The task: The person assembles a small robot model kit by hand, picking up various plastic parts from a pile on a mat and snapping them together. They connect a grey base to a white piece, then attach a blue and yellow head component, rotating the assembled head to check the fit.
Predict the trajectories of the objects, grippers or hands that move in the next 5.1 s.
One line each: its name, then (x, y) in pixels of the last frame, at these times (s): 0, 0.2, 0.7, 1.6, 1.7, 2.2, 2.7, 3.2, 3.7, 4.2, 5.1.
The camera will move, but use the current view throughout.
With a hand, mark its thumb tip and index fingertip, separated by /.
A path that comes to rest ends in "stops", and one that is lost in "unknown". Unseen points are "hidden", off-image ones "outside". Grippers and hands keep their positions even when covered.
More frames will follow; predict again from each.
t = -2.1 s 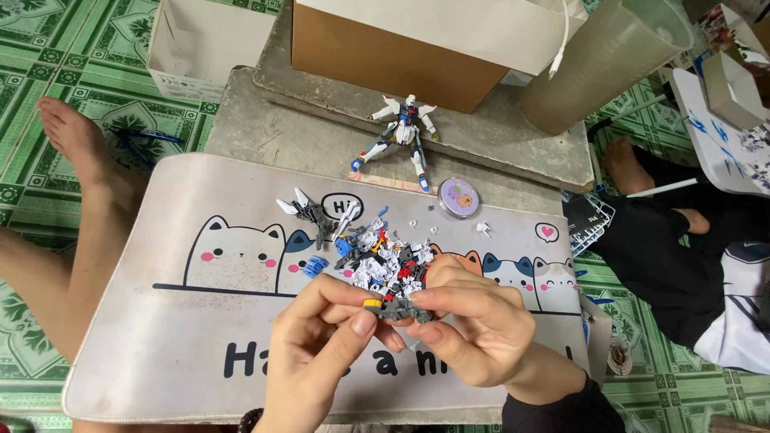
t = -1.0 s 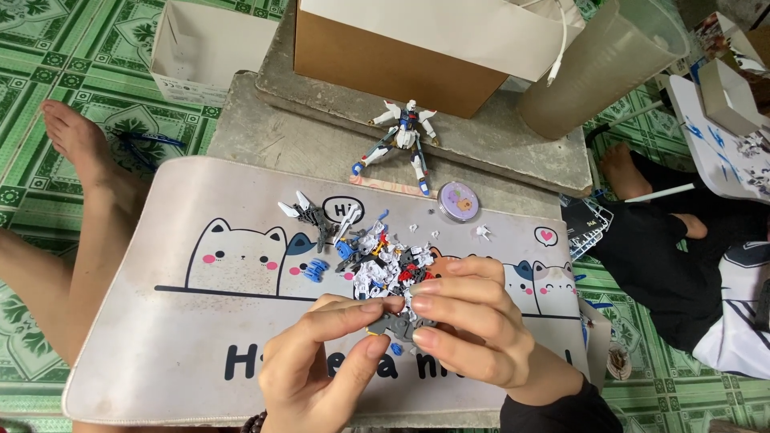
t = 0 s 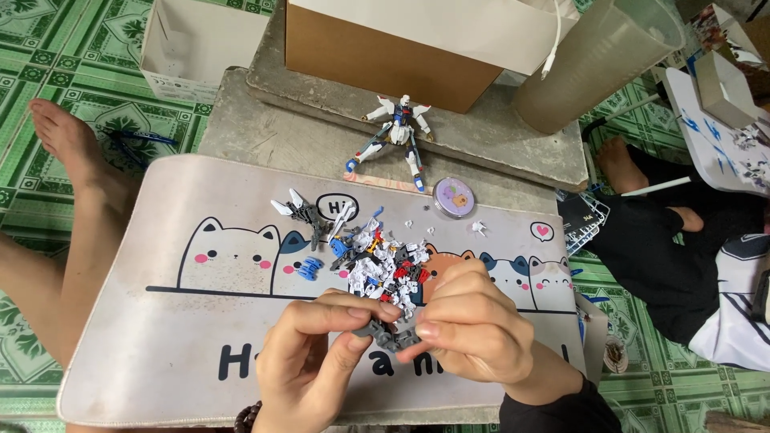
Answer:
grey jointed model part with yellow tip: (389, 336) (392, 338) (401, 348) (396, 329) (397, 328) (388, 331) (392, 331) (374, 340) (381, 343) (383, 347) (374, 338)
left hand: (369, 338)/(357, 324) (370, 350)/(354, 337) (371, 362)/(349, 349) (363, 355)/(346, 342) (365, 355)/(347, 346) (400, 343)/(389, 310) (387, 337)/(384, 323) (383, 347)/(385, 330) (387, 360)/(383, 319) (393, 370)/(374, 336) (367, 333)/(349, 342)
right hand: (412, 335)/(427, 331) (412, 342)/(438, 335) (415, 335)/(455, 359) (412, 340)/(437, 319) (409, 341)/(405, 305) (399, 319)/(397, 314) (404, 331)/(399, 321) (408, 335)/(400, 340) (408, 344)/(391, 336) (396, 348)/(390, 332) (383, 332)/(376, 314)

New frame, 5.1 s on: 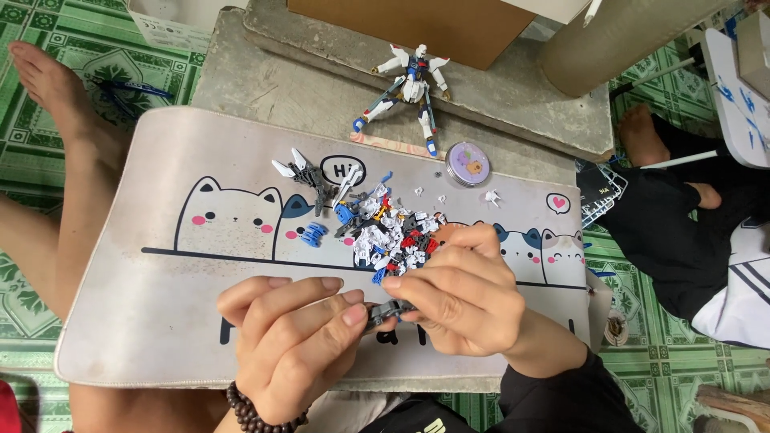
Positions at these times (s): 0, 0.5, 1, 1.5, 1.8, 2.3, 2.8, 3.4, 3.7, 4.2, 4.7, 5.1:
grey jointed model part with yellow tip: (387, 312) (392, 320) (391, 317) (381, 324) (380, 332) (380, 328) (396, 347) (409, 353) (414, 352) (391, 345) (377, 321) (391, 316)
left hand: (379, 305)/(361, 315) (374, 309)/(367, 323) (376, 311)/(370, 311) (378, 326)/(364, 336) (377, 340)/(365, 340) (389, 332)/(357, 332) (401, 367)/(378, 337) (404, 363)/(394, 345) (409, 362)/(396, 344) (396, 357)/(374, 328) (389, 328)/(357, 300) (420, 361)/(381, 288)
right hand: (396, 305)/(389, 286) (401, 332)/(390, 294) (398, 331)/(390, 297) (397, 327)/(379, 314) (400, 333)/(375, 318) (392, 340)/(377, 310) (400, 393)/(407, 336) (413, 401)/(420, 343) (417, 396)/(424, 343) (414, 358)/(413, 334) (399, 330)/(395, 313) (403, 322)/(406, 300)

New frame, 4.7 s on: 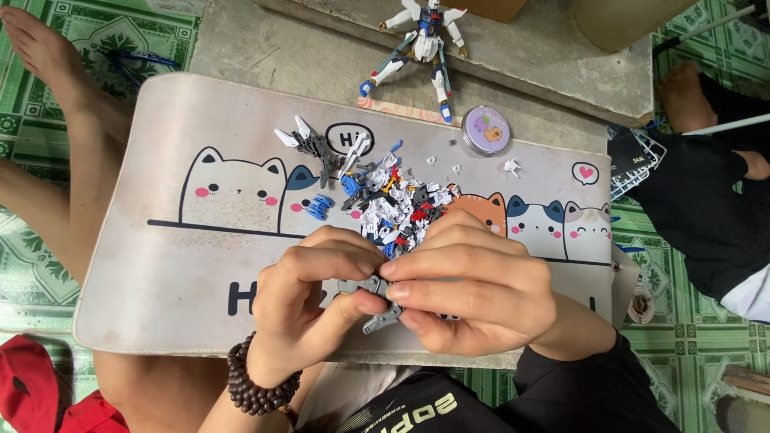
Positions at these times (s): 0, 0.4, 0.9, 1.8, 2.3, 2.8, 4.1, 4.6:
grey jointed model part with yellow tip: (378, 298) (392, 294) (405, 292) (387, 282) (393, 280) (395, 285) (388, 266) (392, 272)
left hand: (390, 305)/(356, 275) (423, 341)/(382, 264) (418, 311)/(387, 275) (366, 274)/(360, 262) (406, 305)/(374, 257) (404, 310)/(393, 261) (394, 289)/(400, 243) (400, 293)/(397, 262)
right hand: (401, 307)/(396, 291) (405, 300)/(408, 278) (410, 325)/(433, 300) (389, 294)/(391, 268) (410, 289)/(406, 252) (419, 301)/(429, 269) (413, 281)/(423, 255) (410, 278)/(410, 255)

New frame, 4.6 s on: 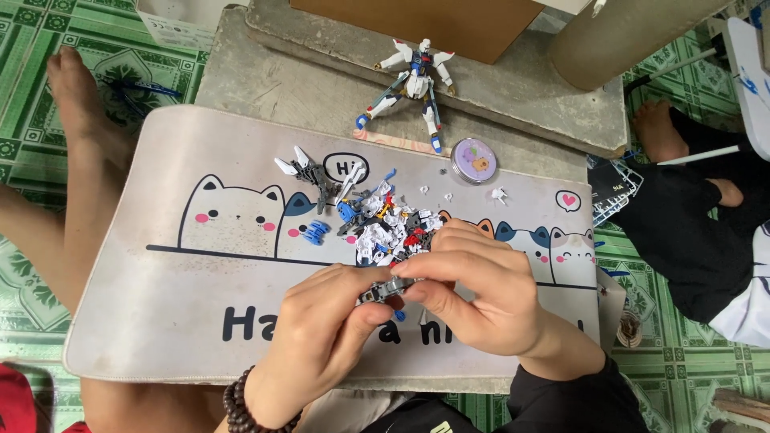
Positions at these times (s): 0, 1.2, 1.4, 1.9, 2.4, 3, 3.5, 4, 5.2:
grey jointed model part with yellow tip: (386, 290) (390, 271) (389, 278) (395, 288) (402, 295) (407, 315) (404, 308) (408, 318) (404, 300)
left hand: (395, 309)/(390, 281) (376, 286)/(367, 321) (379, 295)/(367, 324) (381, 305)/(358, 308) (382, 311)/(362, 316) (390, 324)/(385, 305) (376, 322)/(383, 294) (387, 337)/(386, 308) (373, 325)/(382, 299)
right hand: (403, 295)/(403, 274) (406, 281)/(393, 282) (405, 283)/(393, 290) (407, 292)/(395, 277) (411, 309)/(403, 291) (408, 309)/(397, 294) (405, 305)/(396, 289) (402, 344)/(398, 299) (399, 305)/(398, 288)

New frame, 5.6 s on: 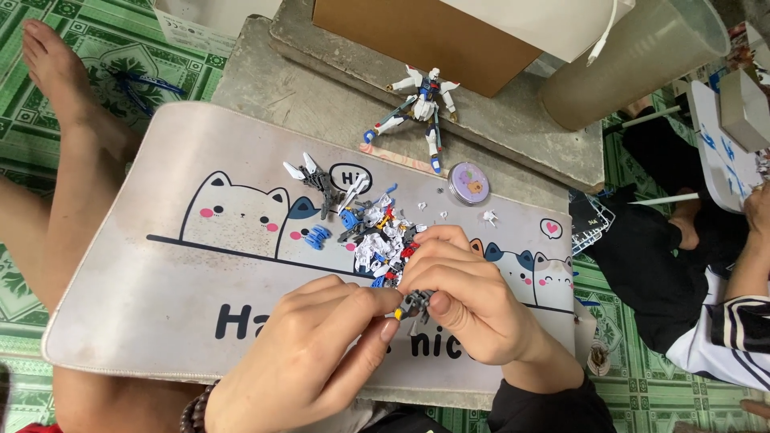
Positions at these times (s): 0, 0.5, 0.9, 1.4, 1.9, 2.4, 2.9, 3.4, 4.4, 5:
grey jointed model part with yellow tip: (413, 304) (393, 280) (434, 138) (447, 166) (459, 193) (470, 220) (470, 220) (470, 220) hidden hidden
pile of small plastic model parts: (384, 237) (384, 237) (384, 237) (384, 237) (384, 237) (384, 237) (384, 237) (429, 234) (417, 229) (400, 234)
black model part with two white fins: (307, 173) (307, 173) (307, 173) (307, 173) (307, 173) (307, 173) (307, 173) (294, 203) (340, 209) (356, 207)
left hand: (389, 328)/(397, 313) (380, 296)/(384, 266) (409, 269)/(409, 252) (389, 243)/(373, 253) (389, 272)/(387, 251) (373, 281)/(383, 257) (379, 288)/(389, 262) (376, 248)/(350, 198) (411, 270)/(392, 219) (383, 280)/(371, 229)
right hand: (427, 302)/(408, 305) (419, 281)/(415, 322) (450, 145)/(448, 132) (468, 101)/(466, 101) (466, 105)/(465, 102) (455, 211)/(456, 207) (439, 274)/(439, 247) (438, 263)/(461, 223) (415, 282)/(432, 236) (405, 292)/(420, 243)

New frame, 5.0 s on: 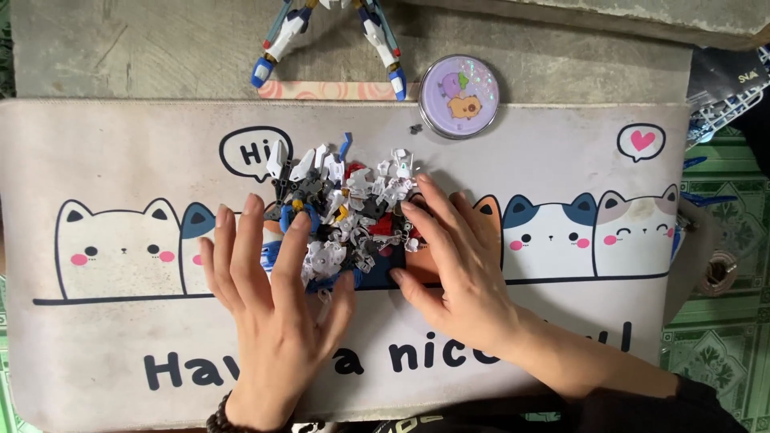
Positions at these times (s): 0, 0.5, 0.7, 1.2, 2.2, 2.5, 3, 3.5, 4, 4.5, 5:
grey jointed model part with yellow tip: hidden hidden hidden hidden hidden hidden hidden (294, 192) (297, 194) (366, 226) (444, 260)
pile of small plastic model parts: (351, 216) (360, 221) (362, 216) (379, 209) (376, 224) (371, 223) (357, 223) (363, 219) stops
black model part with two white fins: (286, 172) (282, 159) (282, 159) (282, 159) (282, 159) (275, 149) (282, 148) (289, 148) stops
left hand: (351, 274)/(301, 218) (379, 293)/(322, 233) (398, 312)/(386, 260) (390, 226)/(383, 214) (368, 231)/(369, 207) (336, 214)/(344, 198) (328, 229)/(334, 175) (289, 211)/(283, 164) (294, 205)/(230, 130) (352, 239)/(347, 240) (427, 298)/(440, 278)
right hand: (397, 273)/(407, 206) (398, 273)/(409, 205) (400, 275)/(405, 207) (410, 267)/(416, 198) (423, 245)/(412, 207) (440, 224)/(435, 195) (433, 233)/(428, 204) (411, 265)/(401, 222) (419, 254)/(412, 219) (432, 263)/(430, 233) (451, 286)/(470, 245)

